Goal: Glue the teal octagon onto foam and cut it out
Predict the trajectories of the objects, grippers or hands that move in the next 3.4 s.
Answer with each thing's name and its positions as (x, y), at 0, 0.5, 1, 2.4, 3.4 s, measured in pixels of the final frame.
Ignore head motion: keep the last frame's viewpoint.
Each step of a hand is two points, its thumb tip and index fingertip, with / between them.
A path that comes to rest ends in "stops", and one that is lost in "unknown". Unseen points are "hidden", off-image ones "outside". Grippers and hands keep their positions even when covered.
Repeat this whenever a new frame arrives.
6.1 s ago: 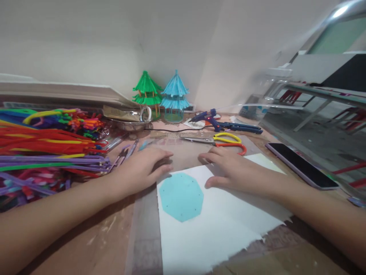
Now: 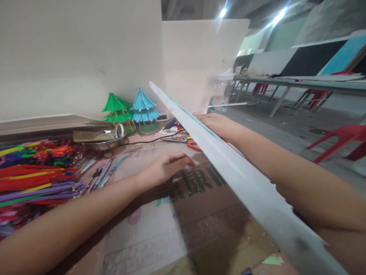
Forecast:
white foam sheet: (229, 164) (212, 173) (182, 181) (183, 200) (183, 200)
teal paper octagon: (192, 118) (182, 134) (159, 160) (154, 192) (153, 193)
right hand: (189, 115)/(187, 126) (186, 119)/(183, 130) (182, 129)/(184, 143) (174, 190)/(166, 203) (172, 188)/(166, 197)

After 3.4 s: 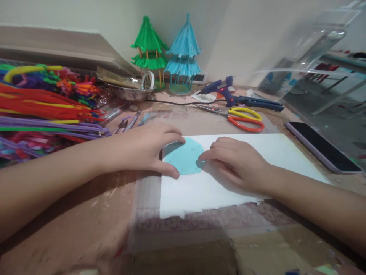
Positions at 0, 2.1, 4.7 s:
white foam sheet: (229, 174) (229, 174) (204, 144)
teal paper octagon: (184, 156) (186, 149) (168, 140)
blue hot glue gun: (220, 87) (252, 58) hidden
left hand: (177, 177)/(185, 145) (180, 166)/(178, 161) (172, 131)/(172, 118)
right hand: (211, 157)/(199, 164) (234, 82)/(232, 85) unknown

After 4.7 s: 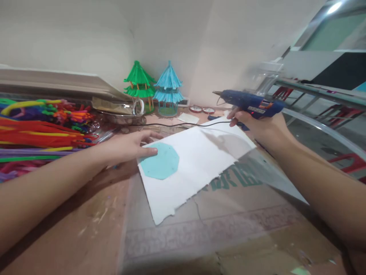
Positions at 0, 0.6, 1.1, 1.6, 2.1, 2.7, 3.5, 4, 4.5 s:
teal paper octagon: (160, 160) (168, 165) stops
blue hot glue gun: hidden (226, 146) (215, 163) (222, 157) (206, 170) (188, 175) (186, 176) (187, 176) (189, 176)
left hand: (162, 153)/(162, 140) (166, 185)/(169, 166) (169, 184)/(165, 171) (162, 174)/(162, 173) (159, 172)/(160, 178) (155, 172)/(156, 176) (152, 171)/(155, 173) stops

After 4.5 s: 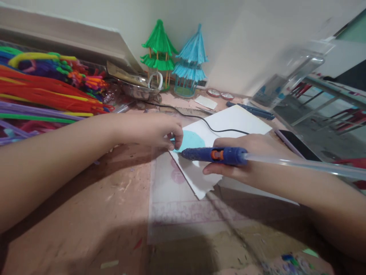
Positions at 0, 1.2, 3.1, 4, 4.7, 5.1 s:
blue hot glue gun: (215, 155) (228, 152) (247, 50) hidden (215, 100) (212, 100)
left hand: (171, 147)/(173, 151) (172, 146)/(172, 149) (173, 142)/(171, 149) (172, 142)/(172, 148) (179, 145)/(174, 149) (179, 145)/(174, 149)
right hand: (200, 166)/(213, 163) (216, 166)/(212, 164) (237, 68)/(236, 59) unknown

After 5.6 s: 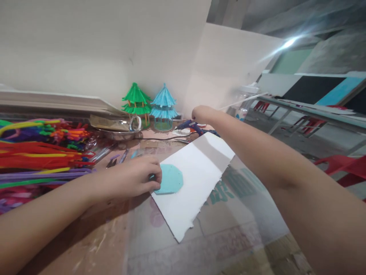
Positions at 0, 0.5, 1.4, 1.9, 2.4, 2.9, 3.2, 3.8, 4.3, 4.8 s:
left hand: (158, 184)/(156, 189) (156, 184)/(156, 188) (161, 188)/(158, 189) (160, 186)/(158, 189) (161, 189)/(159, 188) (166, 190)/(160, 189) (165, 192)/(160, 190) (159, 186)/(159, 189) (160, 188)/(158, 188) (160, 178)/(162, 182)
right hand: (197, 124)/(193, 122) (192, 124)/(192, 119) (184, 182)/(173, 189) (178, 192)/(166, 193) (179, 194)/(170, 196) (179, 190)/(169, 193) (176, 195)/(166, 196) (181, 187)/(170, 191) (176, 196)/(165, 195) (176, 195)/(169, 197)

